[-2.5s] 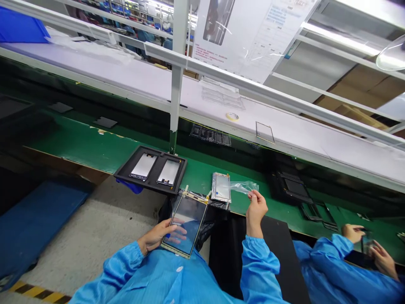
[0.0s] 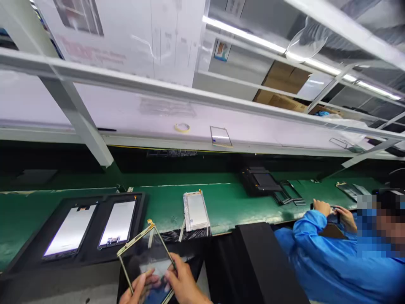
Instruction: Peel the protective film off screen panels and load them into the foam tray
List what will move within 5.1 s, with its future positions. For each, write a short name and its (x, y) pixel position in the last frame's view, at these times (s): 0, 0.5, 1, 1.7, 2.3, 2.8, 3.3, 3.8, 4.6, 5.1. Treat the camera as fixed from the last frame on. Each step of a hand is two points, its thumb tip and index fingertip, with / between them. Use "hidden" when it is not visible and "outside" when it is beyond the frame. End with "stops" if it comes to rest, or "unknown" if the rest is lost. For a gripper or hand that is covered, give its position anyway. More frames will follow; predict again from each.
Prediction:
clear touch panel with gold edge: (147, 266) (224, 134) (220, 136) stops
clear touch panel with gold edge: (196, 210) (196, 210) (196, 210) (196, 210) (176, 231) (167, 247) (153, 291) outside outside outside
right hand: (164, 273)/(164, 257) (234, 138)/(235, 137) (229, 144)/(229, 139) (198, 224)/(189, 217) (183, 252)/(174, 241) (156, 296)/(158, 294) (203, 222)/(206, 215) (159, 277)/(166, 275) outside/(149, 297) (158, 255)/(163, 263)

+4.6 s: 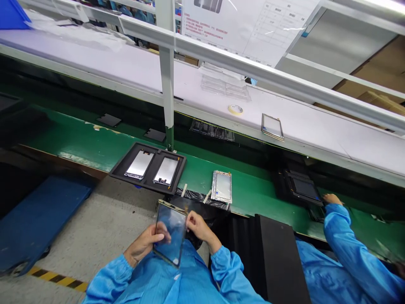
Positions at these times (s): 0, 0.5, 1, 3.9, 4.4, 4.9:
clear touch panel with gold edge: (170, 233) (138, 213) hidden (275, 124) stops
black LCD panel with silver back: (155, 134) (155, 134) (155, 134) (190, 140) (166, 159) (166, 166)
black LCD panel with silver back: (109, 120) (109, 120) (109, 120) hidden (112, 120) (85, 144)
left hand: (163, 234)/(167, 229) (139, 224)/(141, 225) unknown
right hand: (184, 223)/(188, 222) (191, 204)/(193, 211) unknown

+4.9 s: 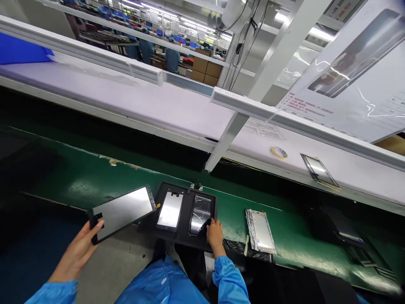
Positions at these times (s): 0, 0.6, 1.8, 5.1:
black LCD panel with silver back: (123, 212) (162, 285) (164, 205) hidden
left hand: (108, 221)/(105, 217) (147, 260)/(150, 260) (163, 216)/(163, 207) unknown
right hand: (210, 226)/(212, 218) (184, 252)/(176, 251) (177, 210)/(181, 206) (212, 223)/(214, 218)

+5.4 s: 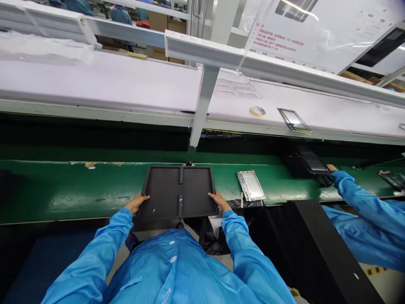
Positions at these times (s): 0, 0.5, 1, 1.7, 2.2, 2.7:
left hand: (153, 196)/(150, 194) (151, 193)/(151, 192) (151, 189)/(151, 190) stops

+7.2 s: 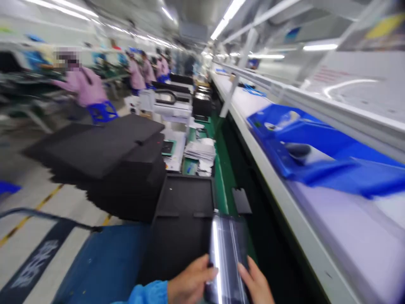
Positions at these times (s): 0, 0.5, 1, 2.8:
black LCD panel with silver back: (227, 258) (183, 249) (185, 269) hidden
black LCD panel with silver back: (241, 200) (243, 206) (250, 217) hidden
left hand: (217, 275)/(224, 262) (179, 241)/(182, 237) (182, 252)/(188, 253) unknown

